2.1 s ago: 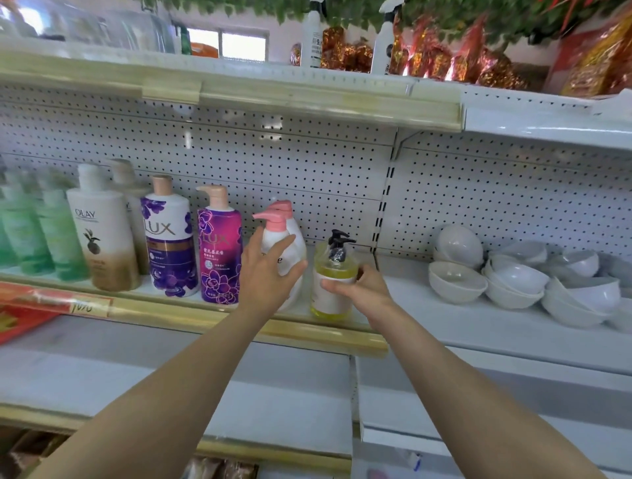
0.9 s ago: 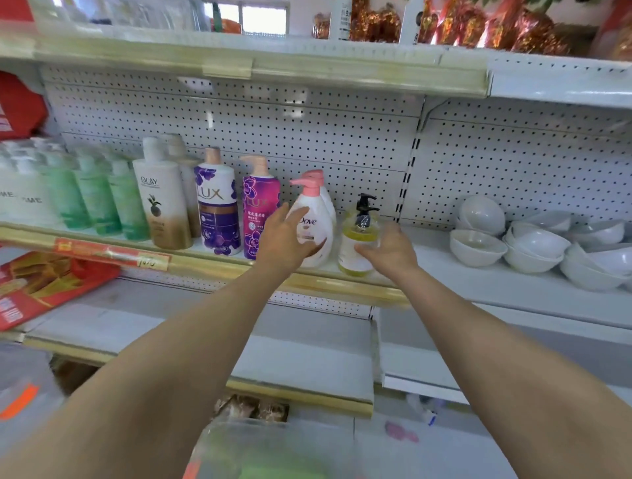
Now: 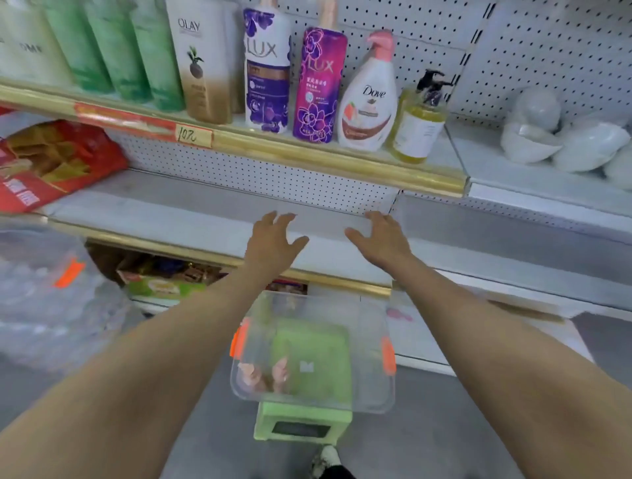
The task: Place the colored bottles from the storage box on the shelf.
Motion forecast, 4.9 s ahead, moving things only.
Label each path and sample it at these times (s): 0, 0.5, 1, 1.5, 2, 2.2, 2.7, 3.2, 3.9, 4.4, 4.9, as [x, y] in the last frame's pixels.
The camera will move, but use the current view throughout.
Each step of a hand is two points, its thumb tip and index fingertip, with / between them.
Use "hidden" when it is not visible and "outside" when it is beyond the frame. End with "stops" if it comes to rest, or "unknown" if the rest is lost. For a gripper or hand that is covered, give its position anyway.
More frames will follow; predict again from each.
pale pink pump bottle: [280, 373] [280, 373] [284, 365] [292, 356] [309, 342] [307, 341] [307, 340] [309, 339] [342, 310] [382, 247] [450, 178]
pale pink pump bottle: [252, 376] [252, 376] [252, 367] [255, 368] [278, 360] [279, 357] [281, 366] [286, 364] [313, 323] [334, 260] [392, 195]
left hand: [304, 237]/[291, 215] [266, 365]/[251, 351] [260, 368]/[253, 355] [256, 375]/[255, 357] [282, 355]/[272, 355] [294, 363]/[283, 354] [285, 382]/[283, 353] [291, 378]/[290, 357] [308, 300]/[303, 304] [352, 209]/[349, 237] [399, 134]/[401, 160]
right hand: [347, 227]/[366, 214] [285, 363]/[289, 341] [283, 365]/[283, 357] [289, 362]/[289, 354] [319, 345]/[312, 323] [310, 349]/[309, 332] [302, 359]/[309, 333] [305, 352]/[310, 332] [346, 300]/[345, 297] [388, 221]/[382, 225] [440, 132]/[436, 138]

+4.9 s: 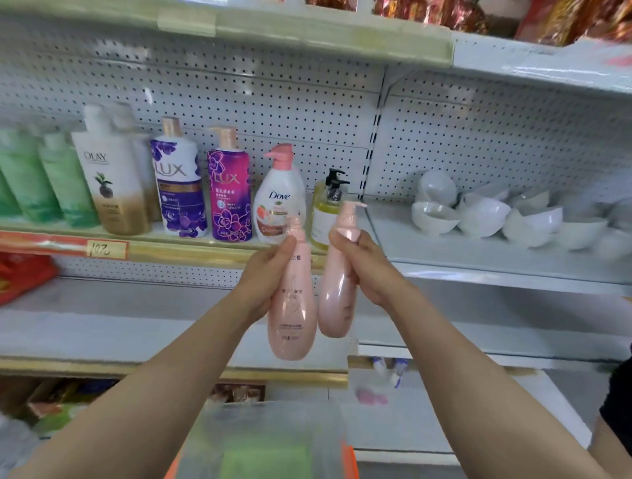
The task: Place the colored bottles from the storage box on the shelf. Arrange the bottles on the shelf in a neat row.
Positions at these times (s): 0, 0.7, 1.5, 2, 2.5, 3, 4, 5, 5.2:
pale pink pump bottle: [339, 277] [388, 205] [369, 197] [370, 188] [370, 188] [370, 188] [370, 188] [370, 188] hidden
pale pink pump bottle: [292, 296] [342, 260] [360, 241] [392, 204] [404, 202] [390, 200] [386, 203] [284, 231] hidden
left hand: [293, 237]/[305, 257] [335, 212]/[336, 230] [348, 199]/[341, 219] [375, 155]/[369, 176] [362, 204]/[355, 201] [360, 214]/[350, 200] [321, 213]/[308, 185] outside outside
right hand: [329, 232]/[335, 233] [379, 181]/[398, 170] [363, 181]/[377, 168] [380, 187]/[366, 190] [385, 221]/[393, 200] [370, 221]/[381, 203] [378, 192]/[393, 185] outside outside

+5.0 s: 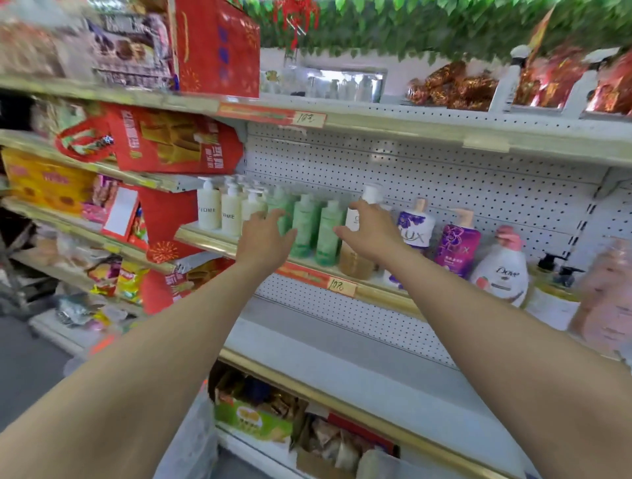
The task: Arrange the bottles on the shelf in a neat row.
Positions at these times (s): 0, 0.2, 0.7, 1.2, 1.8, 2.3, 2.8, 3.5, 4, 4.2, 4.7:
cream ZYOME pump bottle: [253, 212] [253, 212] [253, 212] [245, 217] [245, 219] [249, 221] stops
left hand: [293, 228]/[280, 209] [270, 197]/[260, 184] [225, 183]/[219, 170] [233, 204]/[241, 186] [234, 209]/[241, 190] [231, 210]/[241, 190] [226, 192]/[234, 169] [214, 201]/[211, 185] [213, 201]/[211, 185] [212, 201]/[211, 183] [212, 199]/[215, 187]
right hand: [335, 225]/[350, 205] [302, 194]/[316, 178] [253, 186]/[268, 173] [237, 208]/[254, 189] [239, 211]/[251, 191] [244, 212]/[254, 191] [240, 205]/[255, 187] [216, 204]/[230, 185] [221, 205]/[233, 186] [219, 204]/[233, 185] [211, 171]/[225, 171]

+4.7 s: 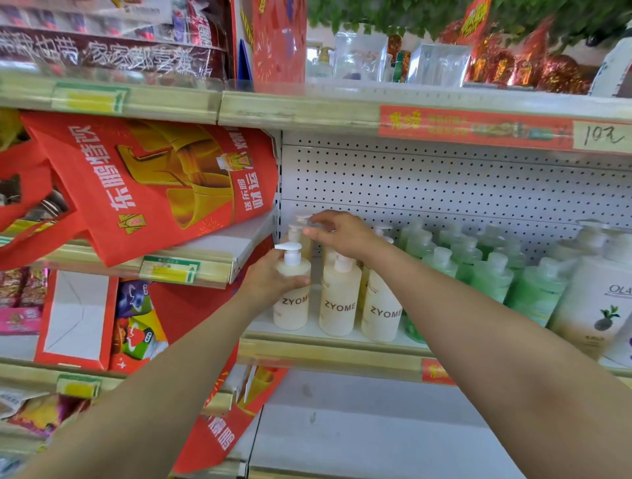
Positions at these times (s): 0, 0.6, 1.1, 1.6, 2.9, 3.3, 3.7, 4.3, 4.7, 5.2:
translucent green bottle: [433, 281] [433, 281] [433, 281] [433, 281] [437, 301] [436, 300] [437, 301] [437, 301] [436, 304] [439, 306]
translucent green bottle: [489, 283] [489, 283] [489, 283] [489, 283] [489, 283] [489, 283] [489, 283] [493, 309] [491, 309] [496, 308]
translucent green bottle: [535, 295] [535, 295] [535, 295] [535, 295] [535, 295] [535, 295] [535, 295] [535, 295] [535, 295] [538, 312]
left hand: [311, 279]/[296, 252] [305, 283]/[296, 262] [307, 283]/[297, 261] [305, 283]/[296, 262] [388, 264]/[351, 218] [369, 275]/[339, 232] [408, 268]/[381, 221] [460, 288]/[446, 240] [457, 291]/[444, 247] [505, 293]/[493, 232]
right hand: [302, 229]/[309, 220] [284, 228]/[291, 225] [290, 238]/[291, 230] [289, 238]/[290, 230] [434, 283]/[425, 247] [432, 281]/[422, 251] [433, 283]/[422, 254] [486, 299]/[469, 256] [480, 298]/[464, 255] [533, 281]/[526, 240]

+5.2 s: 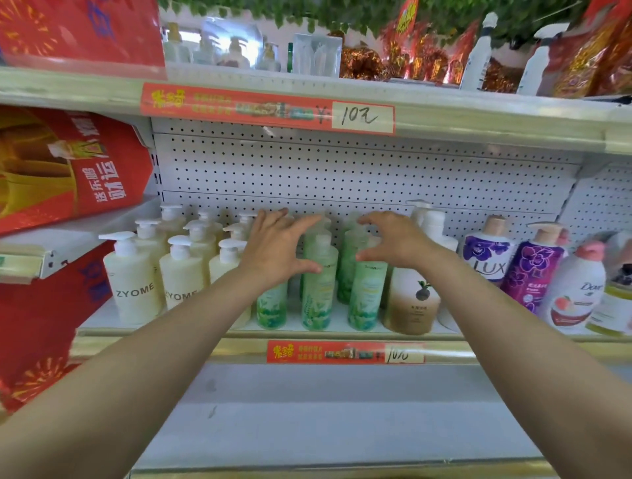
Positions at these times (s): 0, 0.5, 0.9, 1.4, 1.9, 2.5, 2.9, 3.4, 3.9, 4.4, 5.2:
left hand: [324, 270]/[319, 212] [333, 280]/[333, 227] [333, 279]/[333, 227] [334, 277]/[331, 228] [392, 273]/[383, 216] [413, 269]/[380, 235] [416, 277]/[379, 240] [406, 277]/[375, 234] [405, 277]/[375, 231] [392, 279]/[375, 230] [416, 270]/[386, 214]
right hand: [356, 257]/[358, 220] [364, 282]/[349, 246] [357, 279]/[343, 245] [358, 278]/[341, 239] [414, 249]/[439, 214] [410, 257]/[422, 229] [411, 252]/[419, 228] [403, 251]/[411, 229] [404, 250]/[412, 230] [404, 249]/[412, 228] [413, 251]/[423, 214]

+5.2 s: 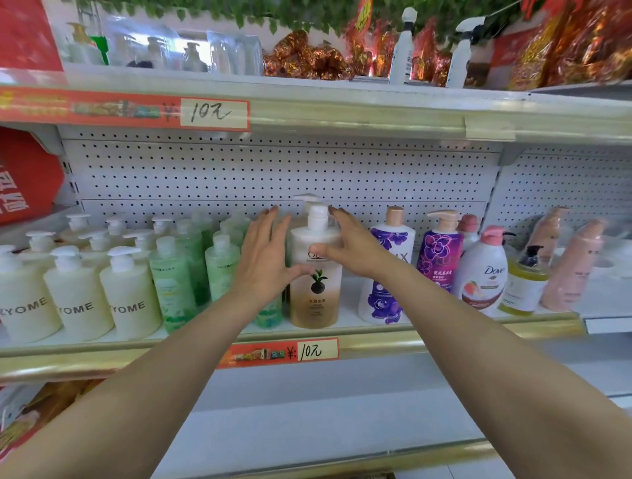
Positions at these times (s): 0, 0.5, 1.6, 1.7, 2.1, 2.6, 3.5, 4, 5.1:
magenta LUX pump bottle: [438, 259] [438, 259] [438, 259] [438, 259] [438, 259] [443, 274] [428, 276] [439, 275] [431, 275]
white and purple LUX bottle: [387, 272] [388, 272] [375, 272] [373, 273] [373, 272] [378, 271] [374, 270] [364, 267] [364, 267]
left hand: [315, 266]/[285, 211] [343, 268]/[336, 222] [340, 266]/[334, 227] [340, 266]/[334, 227] [340, 264]/[335, 225] [396, 264]/[393, 223] [385, 269]/[389, 228] [438, 272]/[442, 229] [436, 275]/[433, 232]
right hand: [310, 247]/[326, 209] [378, 244]/[395, 214] [365, 245]/[378, 220] [363, 244]/[377, 220] [367, 244]/[378, 219] [430, 235]/[449, 209] [413, 244]/[422, 210] [468, 230]/[483, 198] [472, 252]/[470, 242]

